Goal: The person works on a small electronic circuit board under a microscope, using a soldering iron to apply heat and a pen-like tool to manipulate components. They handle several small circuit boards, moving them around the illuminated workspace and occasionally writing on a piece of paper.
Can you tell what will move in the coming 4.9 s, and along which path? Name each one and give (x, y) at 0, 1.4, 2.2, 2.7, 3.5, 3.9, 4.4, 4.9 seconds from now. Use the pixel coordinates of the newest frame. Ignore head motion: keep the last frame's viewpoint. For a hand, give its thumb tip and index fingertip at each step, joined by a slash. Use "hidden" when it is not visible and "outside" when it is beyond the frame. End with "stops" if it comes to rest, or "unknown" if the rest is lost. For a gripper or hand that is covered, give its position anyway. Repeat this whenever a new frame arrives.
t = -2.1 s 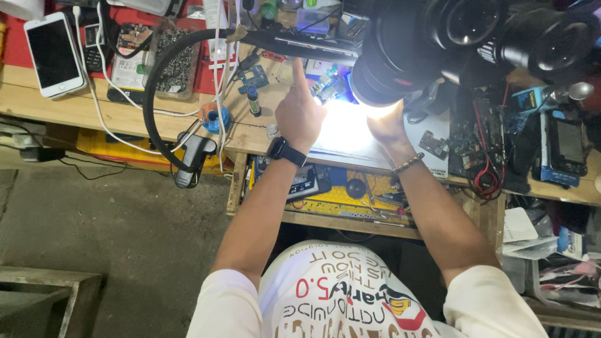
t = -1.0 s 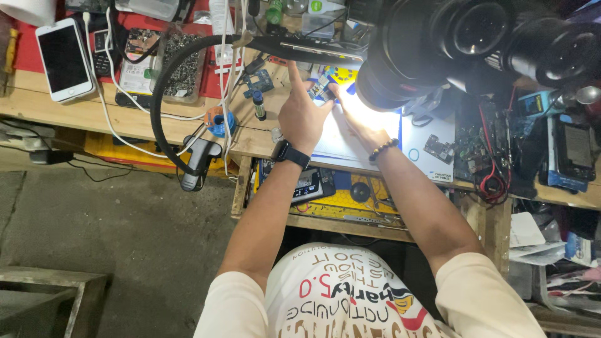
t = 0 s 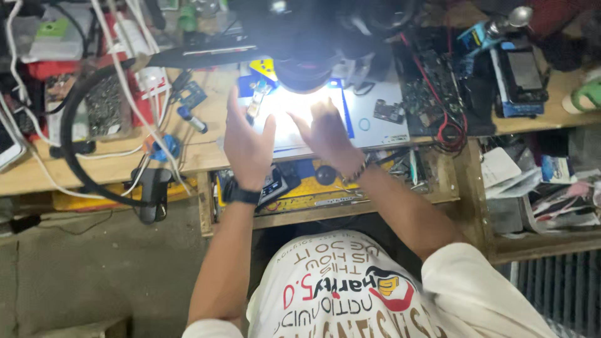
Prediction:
narrow blue circuit board: (257, 99) (303, 180) (328, 167) (450, 100) (452, 81) (445, 78) hidden hidden
left hand: (274, 118)/(232, 87) (298, 197)/(300, 177) (328, 178)/(325, 159) (287, 195)/(286, 182) (286, 200)/(285, 189) stops
right hand: (293, 119)/(298, 104) (302, 139)/(299, 114) (346, 192)/(344, 183) (455, 128)/(458, 118) (466, 97)/(469, 85) (460, 96)/(467, 85) (420, 126)/(432, 119) (433, 128)/(436, 117)

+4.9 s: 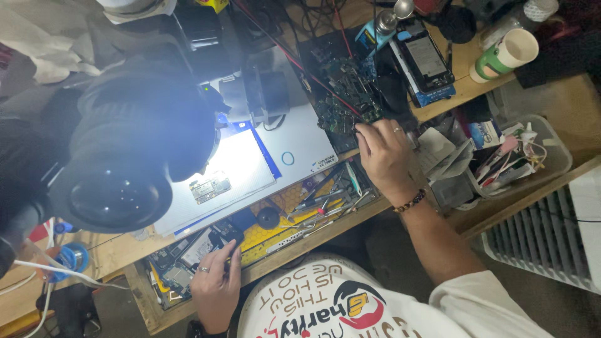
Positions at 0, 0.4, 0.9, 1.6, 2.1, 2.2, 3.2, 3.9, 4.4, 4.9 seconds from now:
left hand: (236, 252)/(231, 242) (237, 252)/(232, 242) (236, 252)/(231, 242) (237, 254)/(232, 244) (236, 253)/(231, 245) (236, 253)/(231, 245) (236, 254)/(231, 245) (226, 232)/(219, 222) (216, 231)/(207, 223) (211, 229)/(204, 221)
right hand: (360, 135)/(359, 125) (356, 136)/(347, 126) (363, 117)/(364, 107) (365, 95)/(376, 85) (375, 85)/(380, 80) (377, 84)/(381, 79) (387, 81)/(387, 73) (341, 91)/(356, 76) (346, 74)/(348, 48) (368, 60)/(370, 43)

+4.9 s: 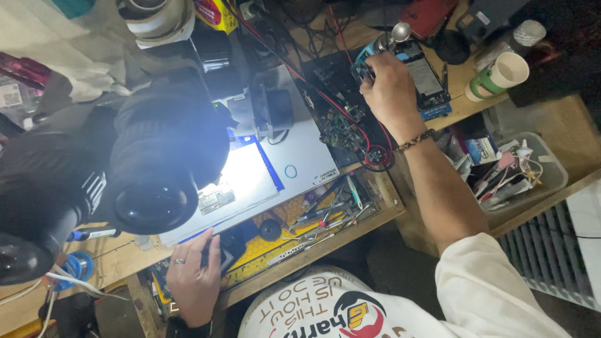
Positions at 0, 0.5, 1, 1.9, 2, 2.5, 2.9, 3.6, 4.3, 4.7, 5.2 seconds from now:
green circuit board: hidden hidden hidden hidden hidden hidden (322, 143) (187, 202) (211, 200) (215, 206) (212, 210)
left hand: (215, 239)/(209, 231) (216, 239)/(208, 231) (219, 237)/(211, 229) (333, 134)/(319, 126) (336, 132)/(320, 125) (333, 132)/(317, 120) (321, 159)/(308, 150) (194, 215)/(169, 207) (214, 209)/(194, 194) (228, 208)/(201, 203) (222, 213)/(201, 203)
right hand: (366, 80)/(368, 64) (336, 119)/(339, 106) (348, 128)/(344, 117) (353, 121)/(349, 102) (352, 123)/(350, 103) (342, 129)/(329, 110) (344, 124)/(340, 105) (233, 205)/(225, 182) (312, 170)/(313, 153) (245, 203)/(247, 179) (218, 210)/(219, 176)

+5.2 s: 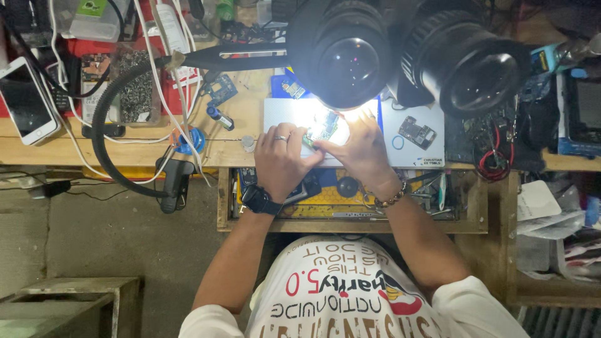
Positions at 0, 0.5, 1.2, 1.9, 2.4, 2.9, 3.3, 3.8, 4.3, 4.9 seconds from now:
green circuit board: (309, 141) (279, 140) hidden hidden hidden hidden hidden hidden hidden hidden
left hand: (316, 148)/(304, 130) (284, 151)/(264, 141) (328, 141)/(317, 121) (319, 130)/(312, 120) (324, 125)/(319, 121) (320, 125)/(320, 114) (320, 125)/(318, 110) (319, 123)/(318, 108) (319, 123)/(319, 106) (318, 118)/(320, 104)
right hand: (315, 143)/(331, 112) (319, 135)/(345, 114) (345, 131)/(347, 119) (348, 123)/(354, 116) (355, 121)/(360, 115) (355, 123)/(361, 102) (350, 127)/(354, 120) (352, 123)/(351, 107) (349, 124)/(351, 114) (352, 122)/(349, 114)

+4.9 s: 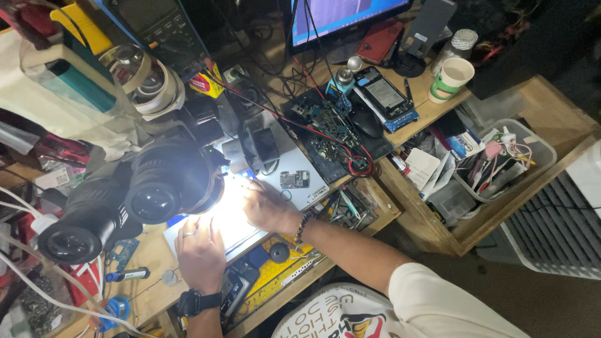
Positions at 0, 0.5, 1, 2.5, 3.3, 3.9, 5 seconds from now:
small dark tube bottle: (134, 274) (134, 274) (134, 274) (134, 274) (134, 274) (199, 300) (265, 287)
small blue cap: (114, 277) (114, 277) (114, 277) (114, 277) (114, 277) hidden (297, 209)
left hand: (215, 225)/(209, 215) (214, 225)/(209, 214) (217, 222)/(211, 214) (273, 275)/(267, 280) (186, 264)/(148, 276) (202, 275)/(199, 274) (271, 286)/(279, 280)
right hand: (244, 209)/(239, 205) (243, 208)/(236, 204) (242, 215)/(237, 202) (324, 225)/(317, 222) (331, 212)/(325, 213) (283, 243)/(282, 244) (285, 219)/(281, 210)

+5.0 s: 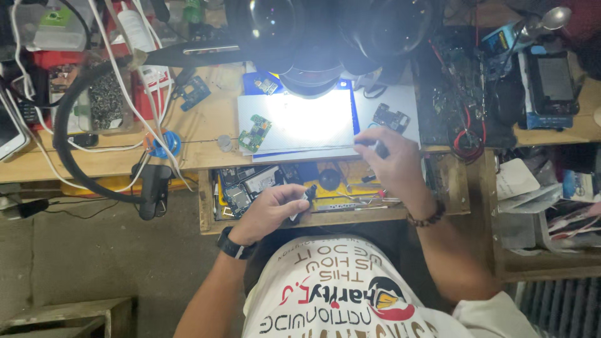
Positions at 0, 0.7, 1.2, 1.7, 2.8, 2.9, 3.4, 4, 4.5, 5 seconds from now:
small dark tube bottle: (303, 202) (296, 175) (293, 180) (291, 181) (271, 166) (270, 150) (290, 134) (294, 136) stops
small blue cap: (381, 149) (370, 133) stops
pen-like metal precision knife: hidden hidden (377, 166) (359, 171) (353, 142) (346, 136) (350, 130) (342, 131) stops
left hand: (307, 203)/(314, 203) (303, 182)/(301, 170) (305, 183)/(296, 169) (304, 184)/(297, 169) (284, 160)/(281, 156) (285, 147)/(281, 141) (306, 133)/(284, 119) (302, 134)/(286, 124) (306, 133)/(291, 125) (306, 133)/(291, 124)
right hand: (357, 151)/(358, 140) (360, 136)/(367, 121) (374, 161)/(362, 158) (348, 178)/(348, 166) (341, 143)/(342, 132) (333, 137)/(334, 126) (333, 130)/(336, 123) (329, 134)/(333, 132) (326, 133)/(329, 126) (326, 134)/(329, 126)

